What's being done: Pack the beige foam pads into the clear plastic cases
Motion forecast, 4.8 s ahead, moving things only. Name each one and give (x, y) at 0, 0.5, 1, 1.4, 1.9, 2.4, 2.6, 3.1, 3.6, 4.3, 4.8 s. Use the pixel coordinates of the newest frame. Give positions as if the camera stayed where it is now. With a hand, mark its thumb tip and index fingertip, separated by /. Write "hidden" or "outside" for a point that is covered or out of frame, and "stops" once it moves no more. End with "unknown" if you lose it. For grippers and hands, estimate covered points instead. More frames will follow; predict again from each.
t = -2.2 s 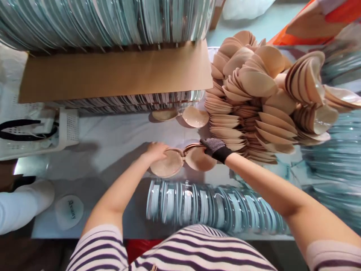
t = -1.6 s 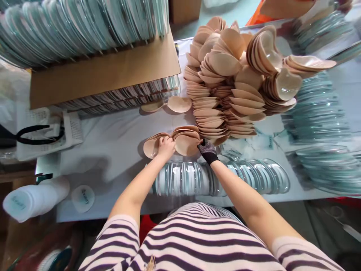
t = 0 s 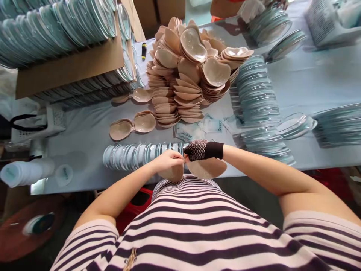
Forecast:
beige foam pad pair: (191, 167) (171, 173) (173, 154) (176, 169) (173, 150) (183, 145) (183, 143) (237, 168) (225, 173) (217, 170) (214, 158)
small printed sachet: hidden hidden hidden hidden (210, 127) (186, 149) (186, 153) hidden hidden hidden hidden
left hand: (183, 162)/(183, 166) (169, 174)/(180, 165) (168, 143)/(179, 150) (178, 160)/(184, 156) (172, 147)/(170, 145) (177, 136)/(183, 135) (182, 142)/(181, 138) (209, 156)/(213, 158) (210, 165)/(213, 158) (210, 162)/(212, 157) (210, 164)/(221, 141)

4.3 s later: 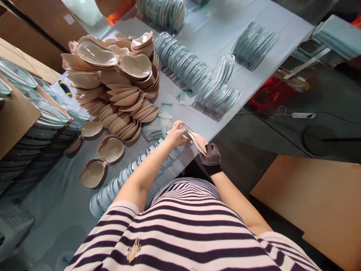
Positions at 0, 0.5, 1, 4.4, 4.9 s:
beige foam pad pair: (197, 142) (189, 134) (189, 133) hidden hidden
left hand: (188, 140)/(187, 134) (189, 141)/(184, 117) (190, 141)/(185, 120) (153, 171)/(149, 173) (159, 170)/(161, 173)
right hand: (202, 149)/(203, 140) (190, 137)/(192, 131) (190, 139)/(191, 138) unknown

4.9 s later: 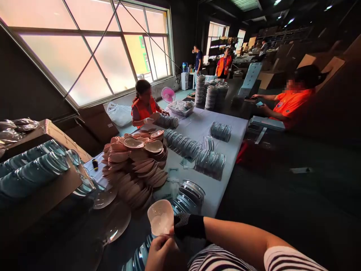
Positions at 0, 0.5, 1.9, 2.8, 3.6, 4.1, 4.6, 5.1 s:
beige foam pad pair: (162, 224) (161, 230) (152, 219) (174, 219) (197, 189) (206, 197) (207, 202) (205, 205)
small printed sachet: hidden hidden (174, 179) (179, 223) (198, 192) (205, 200) (206, 205) hidden
left hand: (174, 237)/(176, 244) (172, 246)/(173, 234) (137, 222)/(150, 211) (173, 214)/(170, 207) (185, 209)/(184, 206) (190, 213)/(190, 202) (192, 214)/(189, 206) (194, 217)/(188, 207)
right hand: (170, 234)/(174, 232) (170, 228)/(174, 228) (173, 173)/(172, 172) (172, 205)/(172, 204) (202, 195)/(202, 192) (212, 203)/(212, 201) (213, 205)/(213, 203) (212, 208)/(211, 201)

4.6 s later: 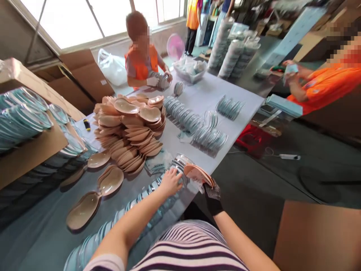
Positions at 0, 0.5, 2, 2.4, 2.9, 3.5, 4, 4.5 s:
beige foam pad pair: (199, 175) (196, 178) (189, 179) (189, 183) (185, 181) (185, 178) (183, 178) (181, 175)
left hand: (182, 183)/(180, 176) (183, 186)/(180, 177) (185, 179)/(179, 173) (182, 178)/(180, 173) (179, 180)/(177, 166) (183, 184)/(177, 163) (183, 184)/(180, 172) (174, 171)/(176, 172)
right hand: (204, 179)/(204, 177) (203, 182)/(203, 175) (196, 182)/(194, 177) (193, 189)/(193, 181) (188, 188)/(189, 179) (190, 182)/(189, 181) (187, 185)/(187, 184) (186, 183)/(187, 184)

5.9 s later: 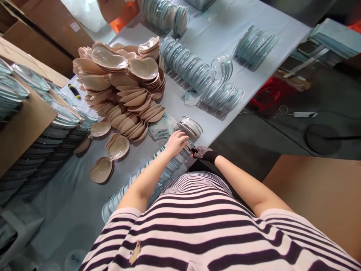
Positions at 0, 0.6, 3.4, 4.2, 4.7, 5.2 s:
beige foam pad pair: hidden hidden (185, 161) (175, 164) (161, 175) (161, 157)
right hand: (192, 155)/(192, 155) (187, 144)/(188, 143) (173, 168)/(173, 164) (172, 154)/(172, 157) (166, 164)/(169, 165) (163, 146)/(159, 139)

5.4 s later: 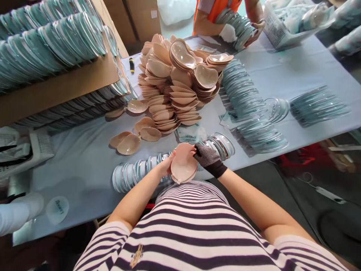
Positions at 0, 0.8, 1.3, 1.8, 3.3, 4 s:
beige foam pad pair: (184, 163) (178, 147) (181, 148) (213, 147) (204, 161) (204, 160)
small printed sachet: hidden (192, 125) (184, 149) (214, 145) hidden hidden
left hand: (180, 152)/(189, 154) (176, 150)/(175, 145) (184, 148)/(181, 144) (208, 150)/(206, 144) (202, 166)/(205, 164) (201, 168)/(203, 165)
right hand: (192, 153)/(192, 149) (195, 129)/(191, 125) (189, 162)/(186, 146) unknown

